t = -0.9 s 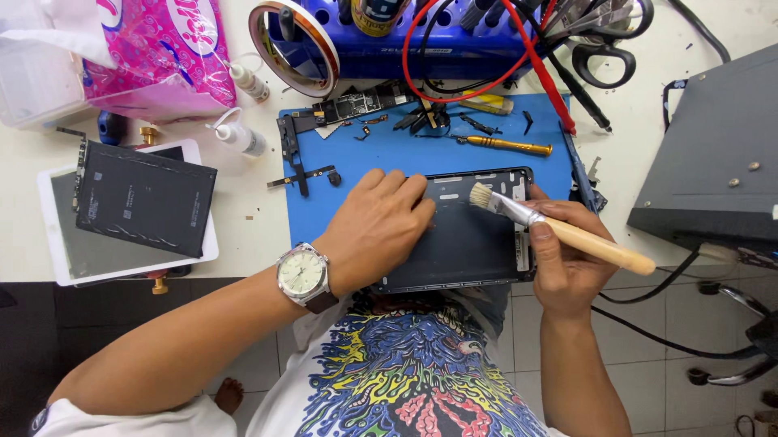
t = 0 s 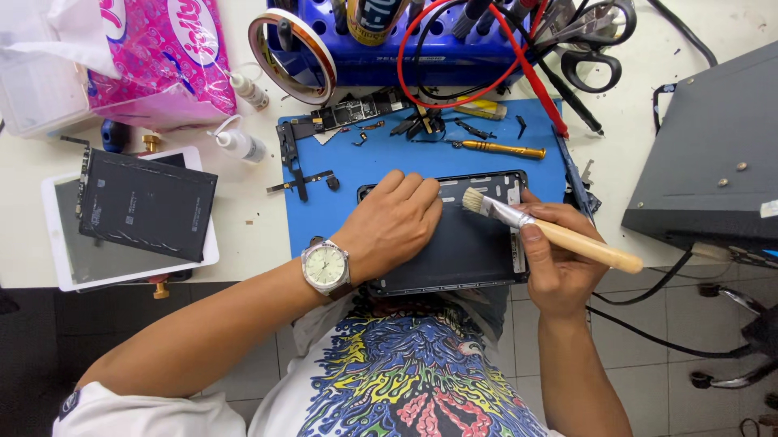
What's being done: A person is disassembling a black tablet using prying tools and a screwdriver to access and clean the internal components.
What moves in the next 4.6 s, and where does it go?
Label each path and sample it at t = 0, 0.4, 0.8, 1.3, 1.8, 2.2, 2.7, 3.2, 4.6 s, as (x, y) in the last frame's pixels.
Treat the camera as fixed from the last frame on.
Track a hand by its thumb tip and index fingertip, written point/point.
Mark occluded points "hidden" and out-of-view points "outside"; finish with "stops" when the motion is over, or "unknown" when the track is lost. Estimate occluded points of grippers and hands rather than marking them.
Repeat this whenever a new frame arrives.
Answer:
wooden-handled paintbrush: (550, 231) (553, 231) (549, 230) (548, 232) (545, 231) (552, 231) (570, 225) (593, 222) (503, 180)
left hand: (429, 206)/(423, 211) (415, 184)/(401, 189) (388, 149)/(382, 159) (363, 164)/(375, 148) (374, 152)/(362, 148) (369, 150)/(371, 133) (386, 166)/(393, 136) (406, 182)/(409, 154) (410, 329)/(442, 223)
right hand: (525, 223)/(534, 215) (530, 223)/(536, 217) (529, 224)/(535, 218) (525, 223)/(534, 218) (524, 223)/(532, 218) (534, 222)/(538, 218) (553, 224)/(562, 202) (580, 222)/(593, 197) (531, 241)/(524, 229)

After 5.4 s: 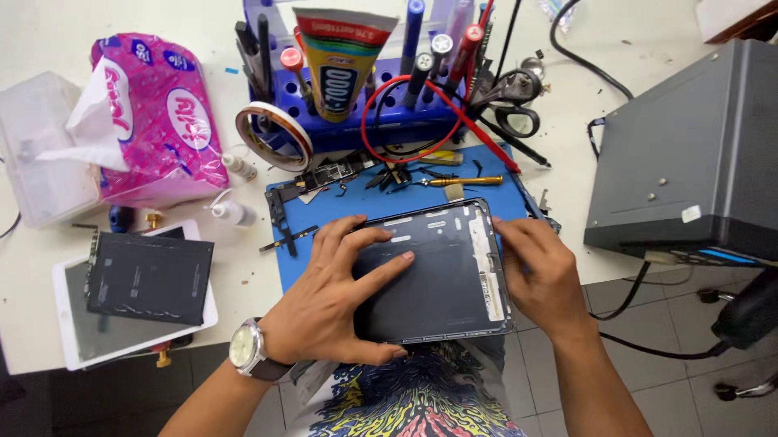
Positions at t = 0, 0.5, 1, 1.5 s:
black tablet back housing: (425, 274) (497, 288) (608, 218) (599, 189)
left hand: (403, 357)/(412, 258) (470, 363)/(524, 237) (575, 320)/(608, 266) (550, 326)/(574, 275)
right hand: (509, 242)/(495, 219) (574, 305)/(566, 300) (602, 293)/(607, 291) (580, 258)/(585, 265)

